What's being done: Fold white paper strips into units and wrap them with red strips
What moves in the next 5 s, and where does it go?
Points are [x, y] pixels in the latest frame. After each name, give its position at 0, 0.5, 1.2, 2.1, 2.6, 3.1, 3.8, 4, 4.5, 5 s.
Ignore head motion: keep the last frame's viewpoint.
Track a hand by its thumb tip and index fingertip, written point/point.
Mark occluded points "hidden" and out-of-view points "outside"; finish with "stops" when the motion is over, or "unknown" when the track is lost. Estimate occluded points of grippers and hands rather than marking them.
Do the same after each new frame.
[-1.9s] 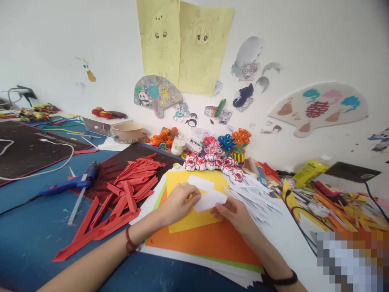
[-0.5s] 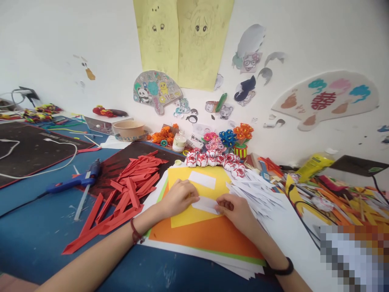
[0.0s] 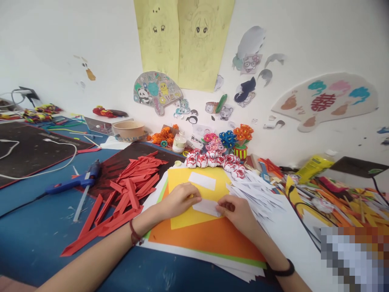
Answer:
left hand: [202, 198]/[200, 202] [200, 199]/[198, 205] [198, 197]/[199, 200] [199, 200]/[200, 202] [198, 197]/[205, 202] [195, 199]/[204, 204] [198, 203]/[200, 205] [191, 202]/[200, 205] [204, 205]/[202, 201] [206, 203]/[202, 200]
right hand: [217, 205]/[218, 208] [216, 207]/[217, 210] [217, 206]/[218, 207] [219, 205]/[217, 210] [222, 203]/[214, 206] [219, 205]/[211, 207] [226, 208]/[211, 207] [229, 211]/[212, 205] [222, 207]/[214, 204] [212, 205]/[210, 203]

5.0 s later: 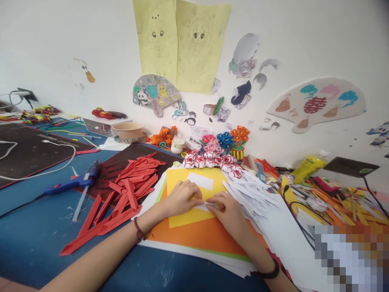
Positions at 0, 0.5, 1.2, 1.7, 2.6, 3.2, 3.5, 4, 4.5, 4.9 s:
white paper strip: [204, 206] [204, 207] [206, 207] [208, 207] [259, 190] hidden hidden hidden hidden hidden
white paper strip: [200, 181] [200, 181] [200, 181] [200, 181] [200, 181] [202, 181] [202, 181] [209, 182] [214, 184] [215, 184]
left hand: [203, 203]/[199, 200] [201, 201]/[199, 203] [199, 205]/[193, 207] [199, 202]/[197, 207] [196, 185]/[199, 180] [197, 179]/[197, 178] [194, 178]/[196, 179] [202, 177]/[202, 183] [203, 190]/[211, 182] [202, 193]/[212, 184]
right hand: [209, 204]/[207, 203] [212, 204]/[211, 209] [215, 209]/[214, 212] [221, 208]/[218, 214] [255, 187]/[255, 186] [224, 185]/[217, 184] [214, 179]/[210, 179] [214, 181]/[212, 187] [216, 182]/[211, 193] [215, 182]/[208, 190]

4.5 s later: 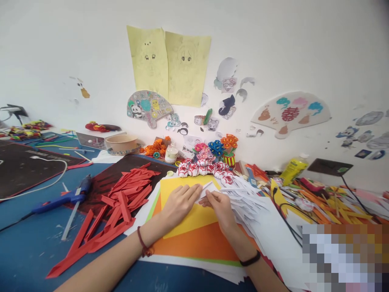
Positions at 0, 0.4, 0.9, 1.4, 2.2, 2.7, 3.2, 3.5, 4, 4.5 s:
white paper strip: [206, 191] [207, 191] [208, 189] [207, 190] [196, 199] [195, 202] [194, 202] [194, 202] [194, 203] [195, 208]
left hand: [195, 198]/[203, 189] [195, 201]/[204, 191] [197, 203]/[206, 193] [200, 194]/[199, 195] [200, 191]/[201, 194] [201, 192]/[200, 198] [201, 194]/[199, 198] [202, 195]/[200, 197] [202, 194]/[200, 198] [198, 189]/[197, 193]
right hand: [207, 189]/[203, 200] [206, 189]/[201, 198] [209, 188]/[211, 183] [208, 190]/[214, 176] [201, 194]/[202, 191] [203, 193]/[202, 193] [203, 194]/[201, 195] stops

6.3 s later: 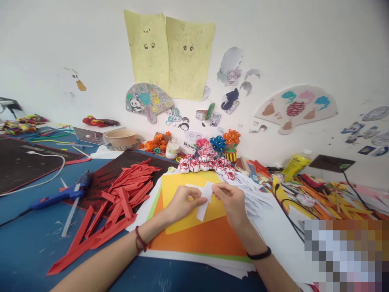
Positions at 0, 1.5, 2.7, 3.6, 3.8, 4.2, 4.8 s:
white paper strip: [205, 201] [205, 192] [202, 203] [201, 204] [201, 205] [204, 206] [205, 206]
left hand: [208, 199]/[203, 206] [203, 188]/[203, 188] [198, 192]/[203, 189] [203, 189]/[199, 191] stops
right hand: [213, 186]/[212, 189] [205, 193]/[203, 187] [202, 193]/[206, 202] [202, 194]/[204, 204] [201, 194]/[210, 207] [204, 194]/[209, 205] [203, 193]/[204, 202]

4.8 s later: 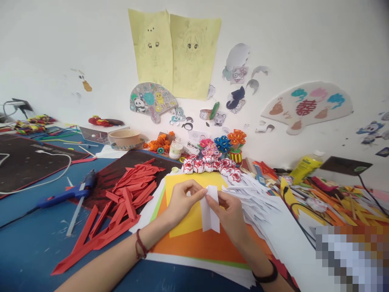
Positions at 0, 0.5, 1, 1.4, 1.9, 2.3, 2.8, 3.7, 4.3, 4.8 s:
white paper strip: [210, 209] [210, 211] [210, 212] [210, 215] [210, 215] [211, 215] [212, 186] [209, 184] [214, 185] [207, 185]
left hand: [208, 191]/[204, 196] [208, 191]/[203, 195] [208, 191]/[204, 196] [207, 191]/[205, 196] [205, 189]/[203, 199] [205, 193]/[200, 202] [201, 182]/[196, 185] [207, 195]/[203, 201] [208, 200]/[206, 188] [204, 196]/[205, 199]
right hand: [209, 196]/[210, 206] [209, 196]/[209, 206] [208, 196]/[208, 205] [208, 200]/[214, 212] [207, 200]/[212, 212] [208, 199]/[216, 211] [214, 188]/[220, 176] [210, 195]/[210, 201] [213, 193]/[214, 205] [210, 196]/[209, 206]

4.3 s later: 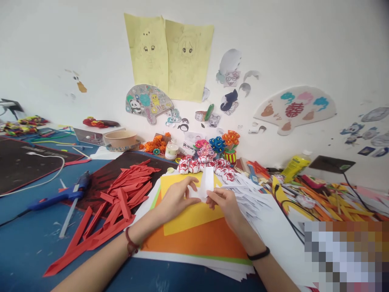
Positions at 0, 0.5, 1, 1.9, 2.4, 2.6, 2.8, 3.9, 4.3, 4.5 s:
white paper strip: [207, 184] [201, 184] [204, 183] [207, 183] [207, 183] [209, 182] [210, 182] [204, 197] [199, 206] [200, 207]
left hand: [201, 198]/[199, 187] [197, 195]/[198, 198] [197, 190]/[196, 190] [199, 191]/[196, 189] [200, 189]/[197, 203] [204, 196]/[202, 206] [205, 197]/[203, 206] [202, 193]/[198, 200] [193, 189]/[194, 192] [196, 196]/[200, 196]
right hand: [206, 191]/[207, 203] [203, 195]/[203, 205] [199, 197]/[196, 197] [201, 194]/[198, 198] [203, 194]/[202, 201] [205, 193]/[204, 200] [205, 194]/[205, 200] [203, 193]/[201, 196] [197, 197]/[197, 203] [198, 196]/[200, 205]

